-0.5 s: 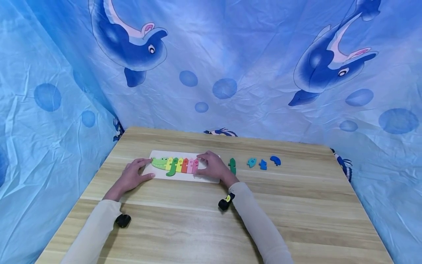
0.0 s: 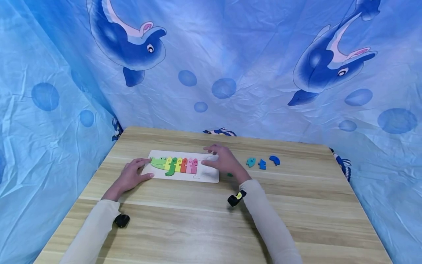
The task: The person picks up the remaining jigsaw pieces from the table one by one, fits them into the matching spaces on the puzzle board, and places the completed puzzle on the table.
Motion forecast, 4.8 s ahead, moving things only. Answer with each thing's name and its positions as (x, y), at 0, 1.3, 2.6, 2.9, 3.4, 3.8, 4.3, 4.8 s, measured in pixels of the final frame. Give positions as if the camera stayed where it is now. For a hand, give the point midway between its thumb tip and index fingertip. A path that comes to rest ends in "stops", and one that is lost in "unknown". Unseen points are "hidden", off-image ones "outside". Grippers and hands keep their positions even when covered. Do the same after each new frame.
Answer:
dark green leg puzzle piece: (230, 175) (230, 175) (232, 167) (232, 167) (232, 166) (232, 165) (232, 165) (227, 163)
right hand: (198, 156) (227, 157) (228, 166) (227, 167) (226, 168) (226, 167) (226, 166) (221, 164)

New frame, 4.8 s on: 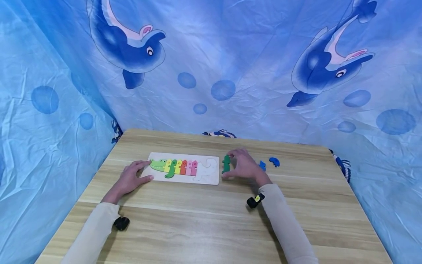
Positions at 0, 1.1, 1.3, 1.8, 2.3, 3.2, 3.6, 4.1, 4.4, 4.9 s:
dark green leg puzzle piece: (226, 164) (211, 162) (208, 162) (203, 165) (200, 169) stops
right hand: (221, 165) (205, 164) (202, 164) (196, 167) (193, 171) (193, 172) (192, 172) (196, 164) (205, 157) (220, 153)

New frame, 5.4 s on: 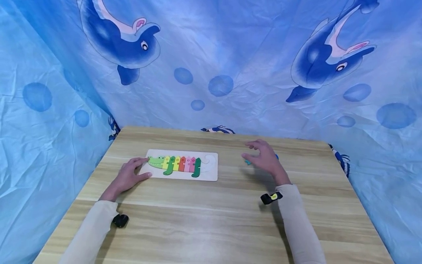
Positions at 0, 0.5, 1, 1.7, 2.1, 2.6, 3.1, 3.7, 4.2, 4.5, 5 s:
blue notched puzzle piece: (261, 162) (261, 162) (261, 162) (261, 162) (261, 162) (261, 160) (251, 158) (236, 155) (221, 156) (215, 157) (207, 160)
right hand: (240, 150) (256, 157) (260, 162) (259, 164) (260, 165) (259, 164) (248, 162) (232, 158) (217, 159) (211, 160) (203, 164)

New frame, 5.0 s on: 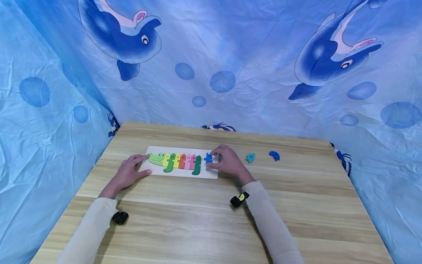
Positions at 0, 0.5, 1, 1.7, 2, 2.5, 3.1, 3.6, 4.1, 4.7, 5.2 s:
right hand: (204, 162) (201, 165) (199, 166) (199, 167) (200, 165) (215, 154) (236, 150) (246, 154) (247, 157) stops

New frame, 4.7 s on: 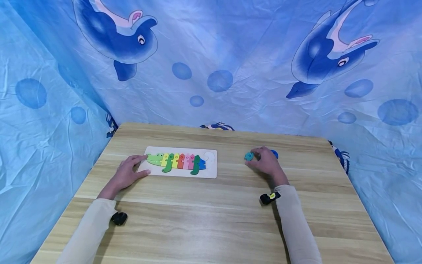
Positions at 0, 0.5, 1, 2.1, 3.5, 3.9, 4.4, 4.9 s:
teal puzzle piece: (249, 156) (248, 157) (249, 157) (237, 154) (213, 160) (210, 162) stops
right hand: (246, 158) (245, 158) (245, 158) (231, 157) (207, 163) (204, 165) stops

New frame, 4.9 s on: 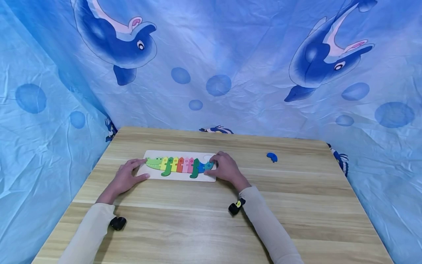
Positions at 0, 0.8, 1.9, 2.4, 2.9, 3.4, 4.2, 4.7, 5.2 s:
dark blue curved tail puzzle piece: (272, 157) (272, 157) (272, 157) (272, 157) (272, 156) (272, 156) (273, 156) (271, 154) (261, 150)
right hand: (203, 169) (223, 153) (270, 152) (270, 156) (270, 158) (270, 158) (271, 160) (270, 158) (259, 154)

